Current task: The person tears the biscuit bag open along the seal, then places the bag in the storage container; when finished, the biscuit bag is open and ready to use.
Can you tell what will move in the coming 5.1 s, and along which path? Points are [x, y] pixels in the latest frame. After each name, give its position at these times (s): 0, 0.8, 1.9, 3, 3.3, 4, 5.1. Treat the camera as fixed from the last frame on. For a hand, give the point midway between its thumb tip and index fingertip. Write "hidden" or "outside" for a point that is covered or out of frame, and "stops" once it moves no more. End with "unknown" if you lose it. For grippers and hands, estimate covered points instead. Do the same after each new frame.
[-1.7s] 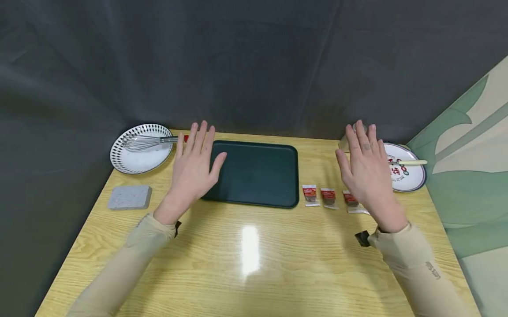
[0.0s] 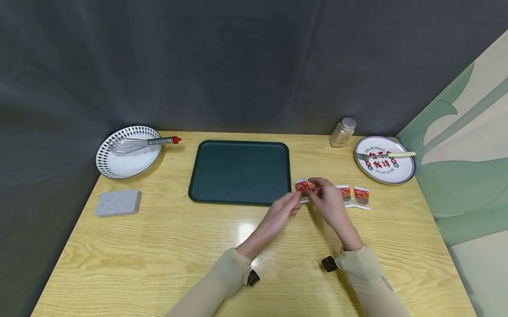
small red biscuit packet: [303, 189] [283, 196] [273, 201] [270, 202] [270, 203] [266, 201] [265, 192]
left hand: [305, 193] [285, 186] [280, 188] [279, 189] [278, 190] [274, 187] [274, 180]
right hand: [314, 186] [294, 199] [284, 189] [279, 189] stops

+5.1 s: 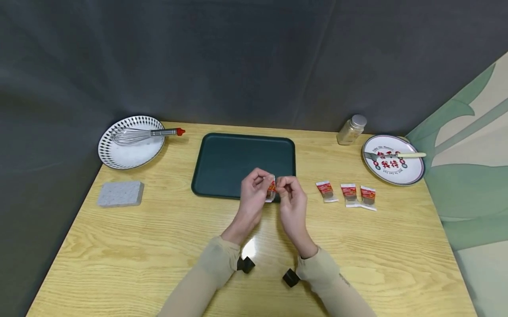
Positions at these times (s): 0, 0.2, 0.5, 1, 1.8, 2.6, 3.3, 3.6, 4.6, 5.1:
left hand: [280, 178] [279, 177] [279, 177] [279, 178] [280, 180] [284, 178] [277, 182] [276, 185] [286, 180] [327, 194]
right hand: [283, 187] [281, 188] [280, 190] [281, 192] [281, 196] [294, 186] [297, 181] [296, 183] [339, 174] [340, 185]

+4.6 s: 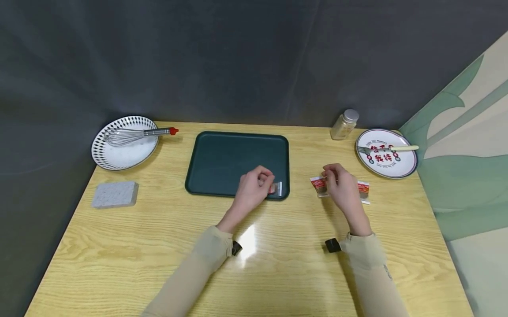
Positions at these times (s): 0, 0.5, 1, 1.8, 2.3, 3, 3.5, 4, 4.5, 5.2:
small red biscuit packet: [320, 186] [320, 186] [313, 180] [278, 186] [274, 188] [271, 189] [272, 192] [273, 194] [275, 196] [269, 191]
left hand: [279, 177] [321, 189] [310, 183] [283, 177] [284, 177] [286, 179] [286, 180] [285, 183] [286, 184] [277, 177]
right hand: [332, 169] [334, 180] [325, 177] [290, 190] [289, 186] [288, 182] [287, 182] [287, 183] [288, 184] [284, 178]

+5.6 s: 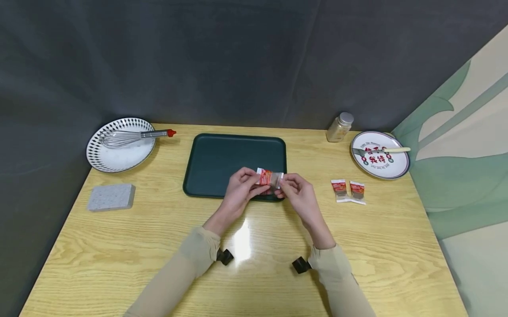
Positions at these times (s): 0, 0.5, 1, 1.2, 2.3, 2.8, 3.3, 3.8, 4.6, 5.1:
small red biscuit packet: [270, 179] [271, 195] [272, 195] [270, 196] [268, 198] [264, 196] [254, 188] [262, 179] [268, 169] [268, 172]
left hand: [265, 176] [280, 185] [279, 187] [278, 185] [278, 185] [274, 183] [260, 175] [265, 165] stops
right hand: [286, 179] [282, 180] [282, 187] [279, 188] [278, 185] [275, 184] [269, 187] [280, 163] [285, 168] [284, 168]

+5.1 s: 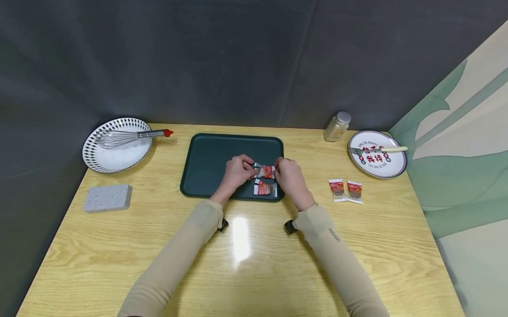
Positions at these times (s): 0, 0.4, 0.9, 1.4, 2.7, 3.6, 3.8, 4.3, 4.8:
small red biscuit packet: [337, 190] [337, 190] [337, 190] [337, 188] [292, 189] [288, 196] [286, 197] [281, 198] [282, 199]
left hand: [262, 167] [267, 160] [321, 179] [340, 186] [295, 183] [292, 183] stops
right hand: [282, 168] [309, 157] [355, 176] [352, 181] [303, 189] [296, 185] [296, 185] [293, 186] [292, 187]

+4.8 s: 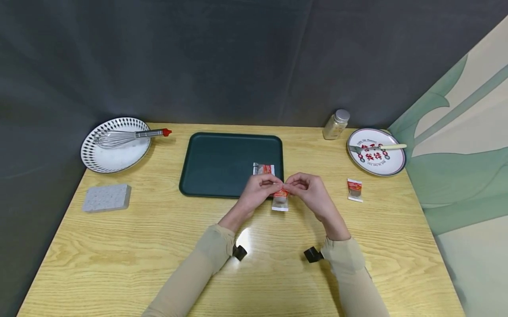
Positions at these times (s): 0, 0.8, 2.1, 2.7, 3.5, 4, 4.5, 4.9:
small red biscuit packet: [280, 198] [280, 200] [271, 188] [269, 187] [266, 182] [239, 168] stops
left hand: [289, 185] [286, 185] [281, 180] [277, 176] [271, 174] [239, 167] stops
right hand: [291, 186] [288, 188] [284, 185] [286, 182] [277, 171] [258, 168] [255, 162] [256, 163]

